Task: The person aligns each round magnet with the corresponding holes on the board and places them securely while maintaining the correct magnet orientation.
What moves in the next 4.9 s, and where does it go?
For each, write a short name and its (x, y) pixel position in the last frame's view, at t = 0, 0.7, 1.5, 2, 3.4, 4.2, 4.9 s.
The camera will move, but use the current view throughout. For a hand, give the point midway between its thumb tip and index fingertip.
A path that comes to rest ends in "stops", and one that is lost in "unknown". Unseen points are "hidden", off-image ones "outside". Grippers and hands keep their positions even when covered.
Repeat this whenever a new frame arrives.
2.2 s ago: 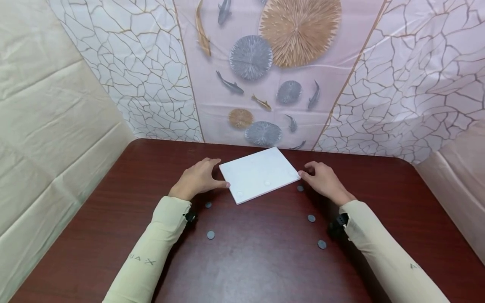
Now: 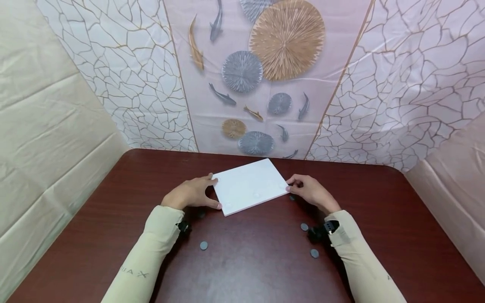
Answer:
white rectangular board with round holes: (249, 185) (247, 187) (247, 188) (246, 193) (248, 199) (248, 202) (248, 204)
right hand: (290, 186) (289, 190) (286, 187) (287, 192) (283, 188) (284, 192) (285, 195)

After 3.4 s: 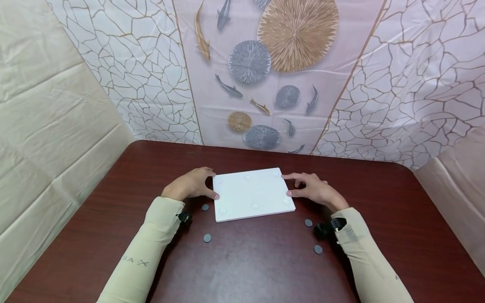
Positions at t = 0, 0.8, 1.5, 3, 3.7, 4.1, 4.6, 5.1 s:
white rectangular board with round holes: (252, 194) (253, 198) (252, 199) (252, 203) (253, 208) (252, 210) stops
right hand: (288, 184) (289, 188) (290, 191) (288, 184) (290, 193) (292, 196) stops

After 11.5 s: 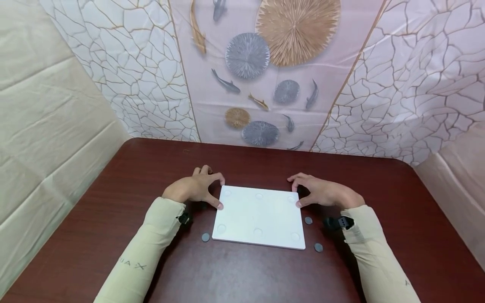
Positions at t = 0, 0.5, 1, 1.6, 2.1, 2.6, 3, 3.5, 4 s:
left hand: (228, 197) (228, 189) (224, 180) (229, 190) stops
right hand: (298, 199) (299, 200) (298, 201) (298, 200) (298, 200) (304, 188) (321, 190) (327, 213) (323, 237)

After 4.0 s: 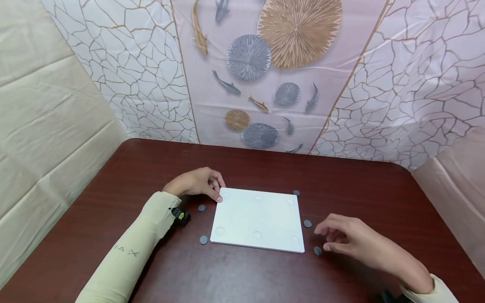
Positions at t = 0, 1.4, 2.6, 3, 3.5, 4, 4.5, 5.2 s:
round dark gray magnet: (318, 251) (318, 251) (315, 243) (312, 240) (301, 236) (291, 228) (281, 224) (271, 215)
right hand: (323, 240) (321, 253) (320, 242) (313, 241) (303, 238) (293, 231) (282, 224) (274, 214)

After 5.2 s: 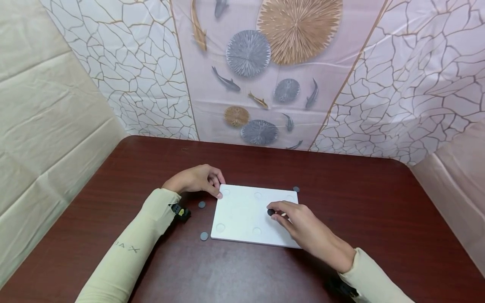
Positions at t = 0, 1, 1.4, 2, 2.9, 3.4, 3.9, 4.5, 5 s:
round dark gray magnet: (271, 212) (261, 203) (255, 199) (243, 197) (231, 192) (228, 190) stops
right hand: (274, 211) (265, 202) (257, 200) (246, 199) (235, 192) stops

